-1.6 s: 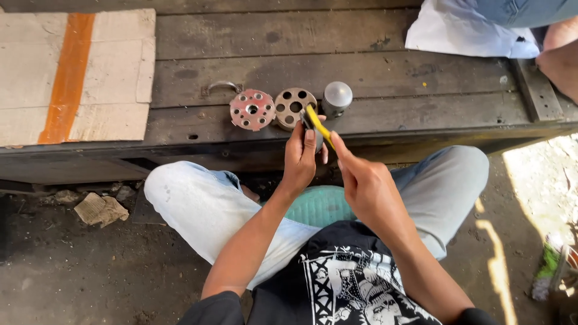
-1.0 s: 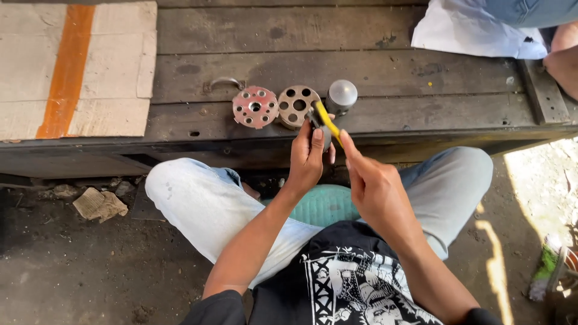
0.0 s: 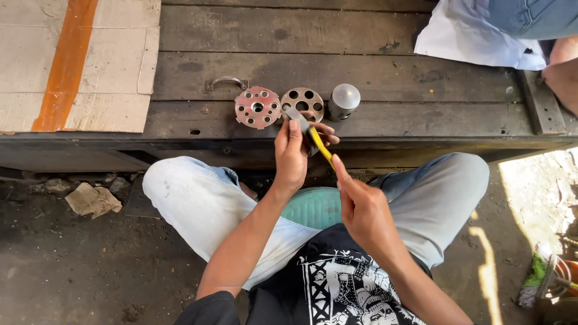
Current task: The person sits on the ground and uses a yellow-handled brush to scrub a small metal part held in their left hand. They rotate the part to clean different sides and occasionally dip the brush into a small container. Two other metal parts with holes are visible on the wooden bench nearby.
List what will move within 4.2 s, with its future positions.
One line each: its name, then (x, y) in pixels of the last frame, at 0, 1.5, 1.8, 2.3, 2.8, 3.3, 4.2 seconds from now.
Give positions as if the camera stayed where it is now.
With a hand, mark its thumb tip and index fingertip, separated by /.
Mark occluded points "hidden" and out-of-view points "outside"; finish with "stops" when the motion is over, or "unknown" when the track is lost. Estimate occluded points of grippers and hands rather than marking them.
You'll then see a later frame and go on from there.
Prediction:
yellow-handled brush: (322, 147) (315, 157) (317, 159) (315, 149) (317, 156) (321, 161) (314, 156)
left hand: (292, 121)/(311, 115) (271, 114)/(288, 109) (276, 115)/(292, 112) (285, 119)/(305, 119) (284, 119)/(308, 124) (281, 118)/(297, 115) (278, 120)/(295, 116)
right hand: (343, 186)/(331, 159) (330, 189)/(325, 166) (335, 192)/(330, 169) (329, 181)/(326, 158) (331, 186)/(327, 164) (333, 188)/(330, 167) (325, 186)/(324, 165)

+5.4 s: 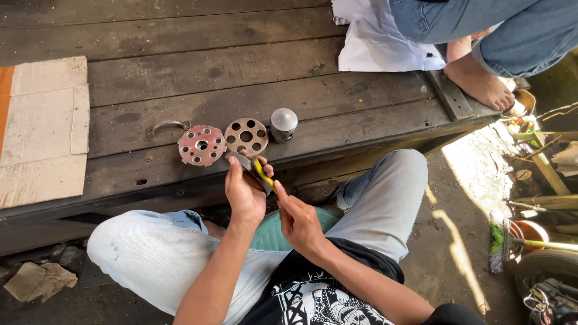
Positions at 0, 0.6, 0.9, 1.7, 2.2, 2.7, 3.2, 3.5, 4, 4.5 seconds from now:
curved grey metal brake shoe: (250, 168) (245, 166) (244, 167) (249, 170) (254, 171) (248, 169) (242, 170) stops
left hand: (232, 157)/(246, 153) (225, 158)/(239, 153) (223, 157)/(233, 153) (229, 157)/(244, 154) (237, 159)/(252, 157) (230, 160)/(244, 155) (225, 159)/(238, 156) (223, 159)/(235, 157) stops

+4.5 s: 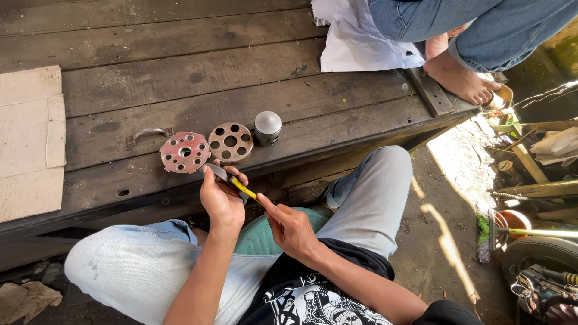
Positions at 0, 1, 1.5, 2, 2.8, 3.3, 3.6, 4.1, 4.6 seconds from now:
yellow-handled brush: (246, 190) (238, 189) (282, 166) (397, 126) (257, 185) (252, 169) (253, 165) (249, 173) (253, 178)
curved grey metal brake shoe: (224, 177) (221, 177) (219, 178) (206, 178) (239, 175) (248, 178) (253, 176) (248, 182) (241, 178)
left hand: (203, 168)/(217, 164) (203, 166)/(215, 165) (196, 165)/(208, 162) (183, 169)/(196, 164) (231, 165)/(237, 160) (250, 169)/(253, 158) (266, 172)/(270, 168) (234, 167)/(245, 164) (225, 166)/(238, 163)
right hand: (270, 213)/(258, 194) (270, 217)/(252, 196) (307, 192)/(300, 199) (396, 139)/(394, 128) (274, 211)/(265, 189) (273, 198)/(264, 174) (275, 198)/(267, 173) (272, 204)/(262, 181) (275, 210)/(264, 186)

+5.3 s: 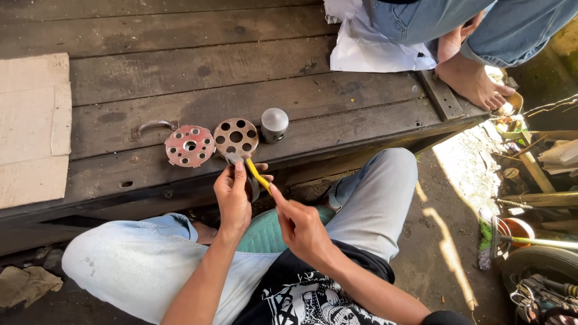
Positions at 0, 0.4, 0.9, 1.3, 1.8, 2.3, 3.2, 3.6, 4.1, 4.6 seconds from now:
yellow-handled brush: (258, 176) (254, 165) (254, 172) (246, 161) (246, 162) (243, 165) (247, 163) (248, 160) (251, 165) (253, 170)
left hand: (237, 163)/(250, 161) (246, 166)/(257, 161) (233, 163)/(245, 159) (236, 161)/(250, 158) (237, 160)/(249, 156) (227, 157)/(239, 158) (237, 159)/(248, 158) (247, 165)/(257, 161) (238, 159)/(246, 158) (237, 158)/(245, 162)
right hand: (280, 210)/(272, 185) (276, 199)/(268, 174) (278, 201)/(267, 178) (274, 196)/(260, 170) (274, 195)/(257, 179) (269, 197)/(255, 173) (271, 197)/(259, 170) (274, 196)/(262, 168) (278, 197)/(264, 171) (278, 202)/(261, 178)

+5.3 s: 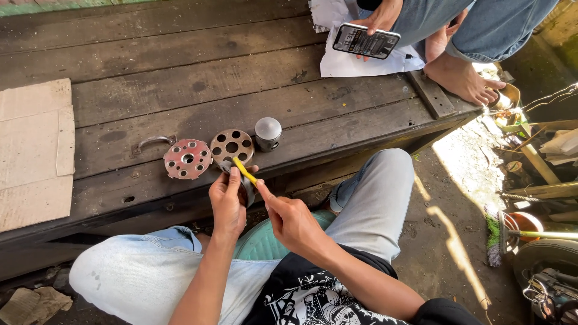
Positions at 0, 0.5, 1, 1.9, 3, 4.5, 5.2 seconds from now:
yellow-handled brush: (246, 173) (249, 177) (246, 183) (258, 180) (242, 163) (237, 181) (247, 190)
curved grey metal brake shoe: (243, 181) (244, 181) (237, 180) (238, 170) (240, 171) (213, 166) (217, 168)
left hand: (234, 167)/(244, 167) (234, 169)/(244, 166) (229, 169)/(241, 165) (243, 171)/(248, 158) (247, 171)/(253, 168) (209, 162)/(215, 154) (211, 164)/(218, 158)
right hand: (271, 206)/(256, 180) (272, 210)/(259, 184) (272, 219)/(257, 190) (291, 211)/(272, 185) (277, 192)/(257, 168) (266, 209)/(249, 190) (269, 218)/(256, 200)

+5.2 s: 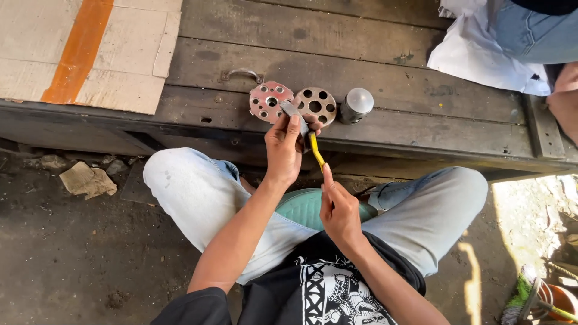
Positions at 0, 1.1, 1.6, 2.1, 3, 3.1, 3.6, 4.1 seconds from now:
yellow-handled brush: (317, 153) (325, 152) (320, 145) (326, 162) (313, 158) (314, 163) (313, 158) (323, 157)
curved grey metal brake shoe: (300, 122) (311, 123) (302, 120) (282, 121) (298, 134) (296, 134) (300, 138) (306, 138)
left hand: (296, 116)/(304, 112) (310, 120)/(319, 117) (296, 111)/(306, 112) (263, 105)/(277, 105) (281, 111)/(300, 114) (278, 111)/(297, 112) (284, 117)/(298, 118) (281, 111)/(294, 109)

